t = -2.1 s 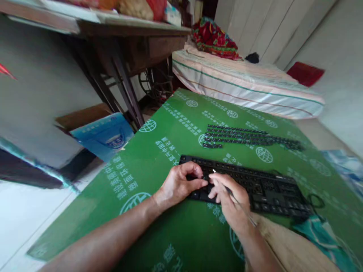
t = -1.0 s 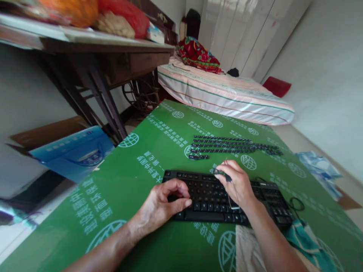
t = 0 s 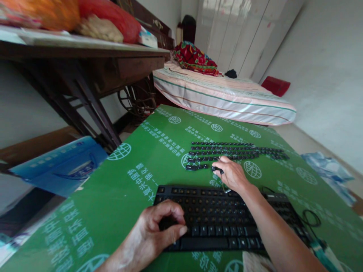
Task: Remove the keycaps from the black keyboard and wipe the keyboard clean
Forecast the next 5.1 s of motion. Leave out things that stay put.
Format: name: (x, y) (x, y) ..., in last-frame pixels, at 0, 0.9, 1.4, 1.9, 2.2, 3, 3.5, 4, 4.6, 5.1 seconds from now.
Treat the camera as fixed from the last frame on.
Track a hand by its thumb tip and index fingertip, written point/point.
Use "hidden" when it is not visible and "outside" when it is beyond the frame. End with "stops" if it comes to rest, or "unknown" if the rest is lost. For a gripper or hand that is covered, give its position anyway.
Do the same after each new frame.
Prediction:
wire keycap puller with black grip: (221, 172) (223, 175) (221, 175) (228, 170) hidden hidden hidden hidden hidden (259, 207)
right hand: (216, 170)/(212, 169) (217, 171)/(214, 172) (215, 170)/(218, 174) (221, 165)/(219, 160) (225, 168)/(225, 160) (215, 168)/(214, 165) (214, 168)/(211, 167) (213, 168)/(210, 166) (219, 160)/(215, 160) (262, 195)/(253, 204)

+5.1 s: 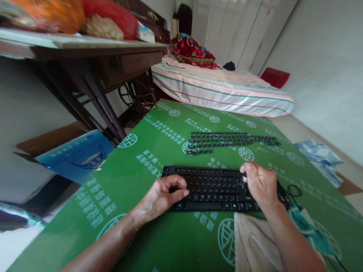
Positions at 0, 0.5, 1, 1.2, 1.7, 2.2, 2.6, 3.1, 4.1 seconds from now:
wire keycap puller with black grip: (244, 176) (235, 213) (225, 224) (227, 223) (218, 195) (207, 192) (206, 192) (207, 192) (210, 192)
left hand: (189, 191)/(186, 193) (212, 245)/(213, 228) (208, 256)/outside (206, 243)/(205, 261) (175, 193)/(178, 189) (169, 194)/(171, 193) (169, 196)/(172, 196) (189, 208)/(192, 201) (193, 198)/(199, 195)
right hand: (246, 165)/(241, 176) (249, 201)/(225, 216) (206, 229)/(211, 235) (209, 226)/(212, 233) (202, 193)/(208, 199) (194, 193)/(199, 198) (195, 194)/(200, 198) (196, 192)/(200, 198) (201, 192)/(202, 198)

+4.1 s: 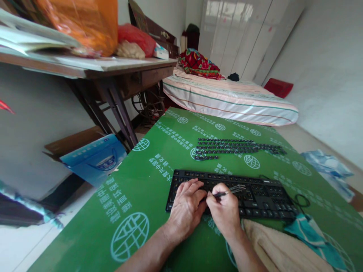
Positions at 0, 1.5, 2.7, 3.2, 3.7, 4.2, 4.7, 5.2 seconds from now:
wire keycap puller with black grip: (219, 195) (233, 192) (211, 207) (212, 202) (230, 161) (226, 158) stops
black keycap: hidden (202, 192) (198, 192) (197, 192) (224, 159) (221, 157) stops
left hand: (203, 200)/(208, 197) (202, 196)/(201, 191) (202, 195)/(197, 192) (202, 194)/(197, 191) (199, 195)/(198, 195) stops
right hand: (210, 194)/(211, 200) (220, 185)/(222, 195) (202, 199)/(198, 190) (204, 197)/(199, 195) (224, 162)/(222, 159) (221, 159)/(218, 155) stops

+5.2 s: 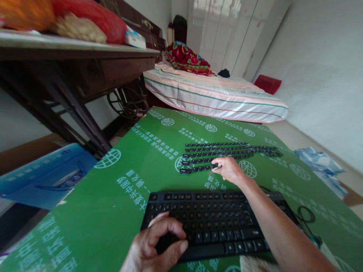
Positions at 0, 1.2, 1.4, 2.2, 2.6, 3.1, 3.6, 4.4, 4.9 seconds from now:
wire keycap puller with black grip: (220, 167) (238, 183) (253, 233) outside outside outside (219, 232) (214, 229) (212, 228)
left hand: (186, 242)/(183, 239) (186, 238)/(182, 241) (185, 241)/(185, 239) outside outside (198, 264)/outside (180, 234)/(179, 227) (182, 237)/(186, 234) (196, 253)/(204, 231)
right hand: (213, 170)/(210, 164) (224, 176)/(220, 177) (229, 221)/(214, 216) outside outside (231, 270)/outside (200, 231)/(206, 237) (199, 228)/(204, 234) (203, 230)/(201, 235)

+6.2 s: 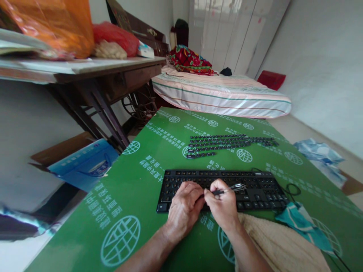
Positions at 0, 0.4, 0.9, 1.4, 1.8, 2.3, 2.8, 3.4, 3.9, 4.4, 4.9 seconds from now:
wire keycap puller with black grip: (218, 192) (222, 193) (221, 202) (210, 207) (209, 206) (228, 166) (223, 159) (222, 158) (221, 157) (221, 157) (222, 173)
black keycap: hidden (204, 193) (198, 193) (194, 194) (195, 195) (221, 160) (218, 155) stops
left hand: (204, 195)/(208, 194) (202, 199)/(203, 191) (200, 198)/(196, 194) (199, 200)/(194, 195) (200, 200)/(193, 194) (197, 196)/(197, 192) (196, 196)/(197, 195) stops
right hand: (207, 191)/(213, 196) (210, 186)/(214, 196) (210, 197)/(201, 191) (197, 200)/(191, 197) (197, 200)/(190, 196) (223, 162)/(219, 160) (220, 155)/(216, 156) (219, 154)/(215, 153) (219, 153)/(215, 152) (219, 154)/(215, 151) (234, 165)/(225, 168)

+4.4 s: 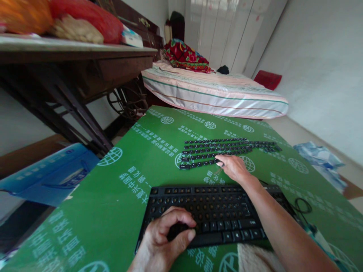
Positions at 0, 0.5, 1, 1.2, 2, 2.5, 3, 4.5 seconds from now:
wire keycap puller with black grip: (221, 167) (224, 191) (232, 257) (231, 258) (237, 237) (222, 222) (217, 221) (228, 219)
left hand: (193, 233)/(194, 227) (195, 231)/(195, 228) (209, 270)/(211, 265) (208, 267)/outside (199, 242)/(205, 242) (196, 233)/(201, 229) (195, 233)/(202, 231) (208, 226)/(211, 228)
right hand: (219, 163)/(214, 159) (241, 187)/(229, 188) (219, 240)/(206, 239) (215, 244)/(209, 244) (222, 223)/(231, 240) (204, 219)/(212, 230) (203, 221)/(209, 229) (213, 218)/(219, 222)

